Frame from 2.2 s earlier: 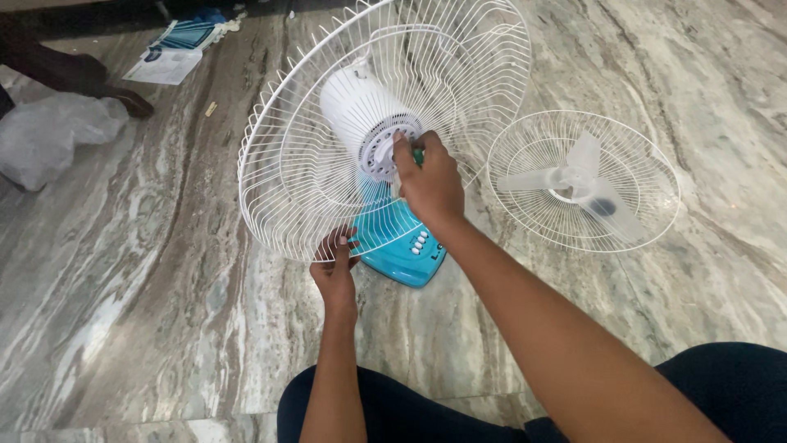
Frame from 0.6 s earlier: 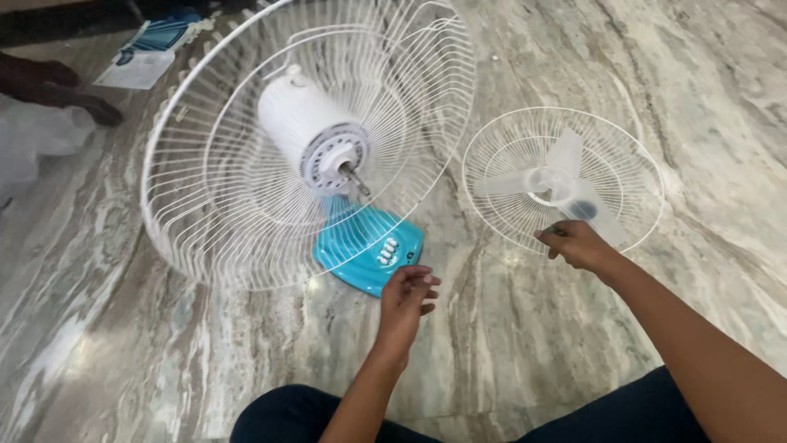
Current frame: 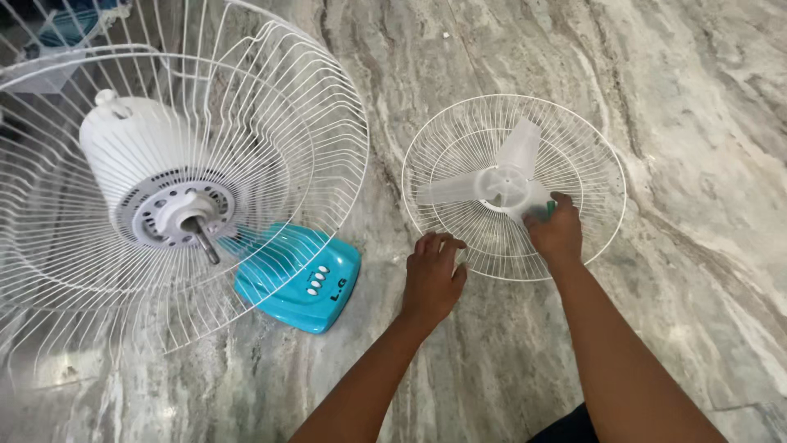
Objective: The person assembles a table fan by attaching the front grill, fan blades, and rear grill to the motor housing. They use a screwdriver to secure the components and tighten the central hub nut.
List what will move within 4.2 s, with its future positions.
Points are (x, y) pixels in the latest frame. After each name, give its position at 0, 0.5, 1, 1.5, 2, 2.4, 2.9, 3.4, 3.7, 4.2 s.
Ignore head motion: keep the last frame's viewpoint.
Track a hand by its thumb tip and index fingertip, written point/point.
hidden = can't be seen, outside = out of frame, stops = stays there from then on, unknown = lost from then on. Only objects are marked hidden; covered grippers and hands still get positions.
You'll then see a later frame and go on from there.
teal table fan with white motor and rear grill: (175, 209) (175, 209) (175, 209) (175, 209) (169, 204) (191, 197) (212, 185) (224, 203) (224, 203) (207, 198)
translucent three-blade fan propeller: (507, 188) (519, 174) (519, 145) (528, 131) (499, 177) (496, 177) (498, 181) (504, 189) stops
green-handled screwdriver: (550, 207) (582, 203) (585, 187) (595, 185) (572, 200) (558, 209) (573, 192) (469, 193) (309, 248) (283, 223)
left hand: (464, 268)/(462, 247) (474, 262)/(466, 239) (459, 209)/(453, 161) (332, 241)/(334, 192) (240, 240)/(207, 217) (258, 209)/(251, 202) (291, 226)/(279, 203) outside (44, 80)/(79, 61) (162, 165)/(164, 108)
right hand: (528, 216)/(555, 195) (559, 195)/(559, 197) (556, 182)/(560, 178) (564, 184)/(564, 171) (539, 210)/(534, 206) (533, 207)/(534, 208) (555, 188)/(550, 192) (456, 184)/(450, 181) (286, 250)/(291, 237) (256, 219)/(267, 218)

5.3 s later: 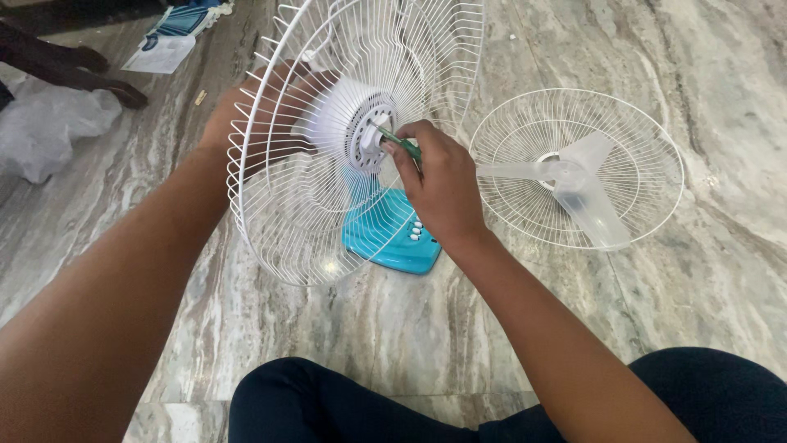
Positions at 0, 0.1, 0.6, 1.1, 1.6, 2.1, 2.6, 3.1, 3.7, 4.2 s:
translucent three-blade fan propeller: (567, 174) (567, 174) (567, 174) (567, 174) (564, 162) (572, 159) (596, 97) (434, 174) (455, 188) (440, 176)
green-handled screwdriver: (401, 143) (399, 141) (396, 142) (425, 152) (601, 179) (615, 175) (616, 156) (557, 199) (507, 167) (481, 155)
left hand: (306, 150)/(327, 75) (307, 149)/(326, 77) (312, 144)/(324, 86) (317, 138)/(321, 94) (276, 227)/(273, 208) (421, 310)/(418, 286) (553, 207)/(523, 158) (447, 211)/(437, 196) (407, 181)/(389, 132) (298, 65)/(267, 16)
right hand: (391, 143)/(401, 138) (392, 143)/(399, 139) (388, 139)/(393, 140) (421, 139)/(420, 153) (570, 201)/(602, 183) (587, 178)/(593, 182) (581, 158)/(581, 160) (500, 194)/(533, 200) (464, 196)/(464, 175) (448, 187)/(442, 168)

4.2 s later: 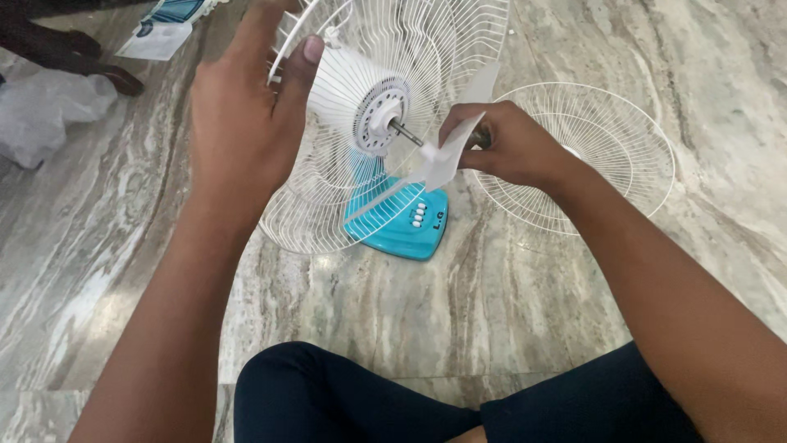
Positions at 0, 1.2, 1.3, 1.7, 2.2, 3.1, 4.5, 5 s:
teal table fan with white motor and rear grill: (379, 121) (382, 96) (382, 96) (381, 97) (384, 97) (368, 115) (370, 225) (371, 214)
translucent three-blade fan propeller: (440, 158) (441, 109) (439, 113) (439, 113) (450, 111) (429, 100) (340, 200) (340, 200)
green-handled screwdriver: (480, 138) hidden hidden hidden (480, 131) (462, 122) (566, 121) (582, 191)
left hand: (318, 34)/outside outside/(324, 17) (343, 1)/(328, 13) (347, 5)/(328, 4) (348, 5)/(328, 5) (305, 10)/(300, 1) (238, 249)/(206, 249) (395, 125)/(389, 105)
right hand: (448, 168)/(442, 149) (453, 131)/(435, 119) (448, 135)/(430, 119) (445, 140)/(411, 111) (441, 136)/(468, 81) (419, 124)/(450, 71) (541, 112)/(535, 111) (569, 201)/(581, 195)

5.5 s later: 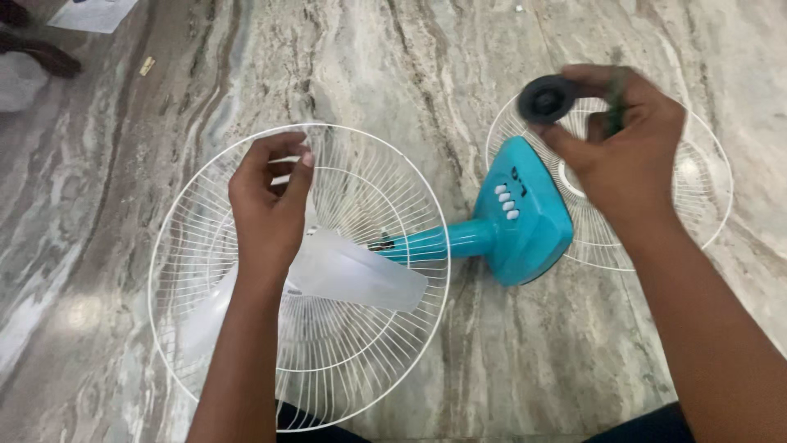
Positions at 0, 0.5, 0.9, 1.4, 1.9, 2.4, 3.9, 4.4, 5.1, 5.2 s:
translucent three-blade fan propeller: (310, 246) (310, 246) (310, 246) (305, 247) (303, 243) (305, 244) (294, 244) stops
black round hub nut: (546, 100) (273, 218) (290, 207) (288, 239) (284, 237) (284, 239) (270, 239) (284, 237) stops
green-handled screwdriver: (615, 105) (327, 195) (337, 181) (302, 228) (285, 216) (322, 230) (281, 257) (314, 232) (320, 271) (314, 280)
left hand: (311, 159)/(305, 143) (284, 240)/(270, 199) (289, 264)/(267, 195) (310, 291)/(287, 198) (308, 286)/(285, 198) (306, 275)/(290, 201) (261, 216)/(288, 203) (279, 228)/(289, 200) (273, 222)/(289, 200) (272, 223)/(289, 200)
right hand: (536, 139)/(561, 93) (296, 231)/(287, 203) (307, 211)/(299, 196) (307, 244)/(286, 227) (292, 253)/(289, 220) (288, 248)/(300, 229) (257, 268)/(268, 238) (286, 258)/(295, 223) (293, 281)/(303, 239) (292, 287)/(302, 247)

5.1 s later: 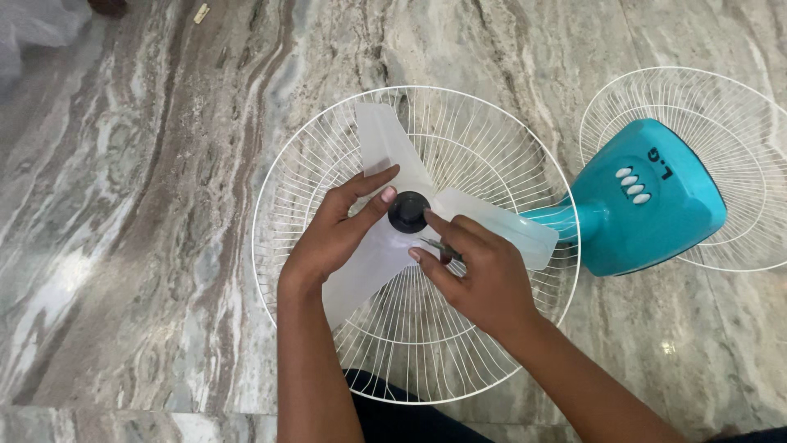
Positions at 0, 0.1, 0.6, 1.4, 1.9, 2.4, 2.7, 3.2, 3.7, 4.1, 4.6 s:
green-handled screwdriver: (443, 249) (435, 258) (408, 262) (422, 204) (403, 225) (406, 208) (403, 218) (448, 231) (453, 233) (461, 232) (465, 224)
left hand: (392, 193)/(397, 172) (391, 194)/(398, 172) (378, 178)/(398, 178) (367, 168)/(399, 172) (367, 171)/(396, 175) (368, 171)/(399, 175) (371, 170)/(395, 169) (385, 179)/(402, 180) (418, 238)/(403, 173) (402, 231)/(397, 166) (411, 230)/(404, 182)
right hand: (413, 257)/(423, 214) (412, 263)/(422, 222) (385, 270)/(387, 219) (419, 222)/(404, 196) (428, 236)/(395, 228) (413, 235)/(398, 202) (410, 229)/(386, 205) (406, 230)/(421, 196) (427, 227)/(423, 186) (435, 225)/(429, 186) (432, 226)/(430, 195)

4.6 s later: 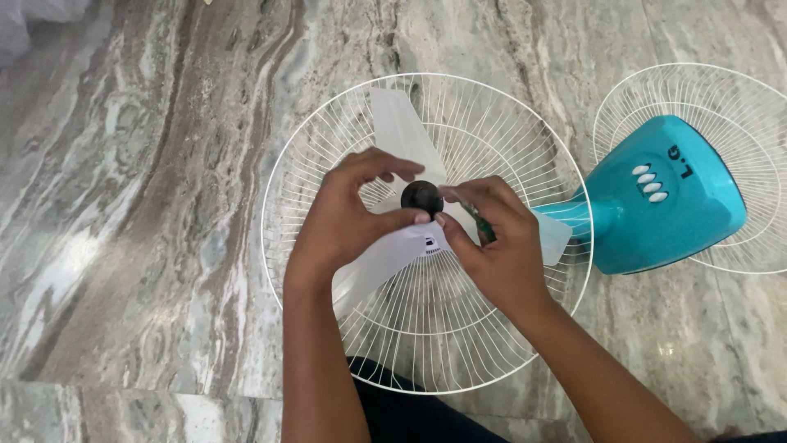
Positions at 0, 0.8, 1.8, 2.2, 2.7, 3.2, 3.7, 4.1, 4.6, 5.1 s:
green-handled screwdriver: (477, 220) (450, 212) (469, 246) (468, 267) (438, 214) (422, 194) (436, 204) (417, 208) (423, 207) (413, 201)
left hand: (422, 224)/(416, 176) (422, 239)/(424, 166) (412, 231)/(406, 155) (401, 200)/(402, 150) (405, 203)/(405, 151) (387, 183)/(403, 154) (388, 180)/(400, 149) (389, 178)/(402, 148) stops
right hand: (444, 221)/(443, 189) (433, 217)/(422, 184) (438, 243)/(444, 195) (439, 258)/(437, 228) (420, 226)/(422, 190) (419, 227)/(415, 193) (419, 242)/(438, 220) (425, 222)/(404, 195) (399, 243)/(450, 224) (431, 218)/(415, 200)

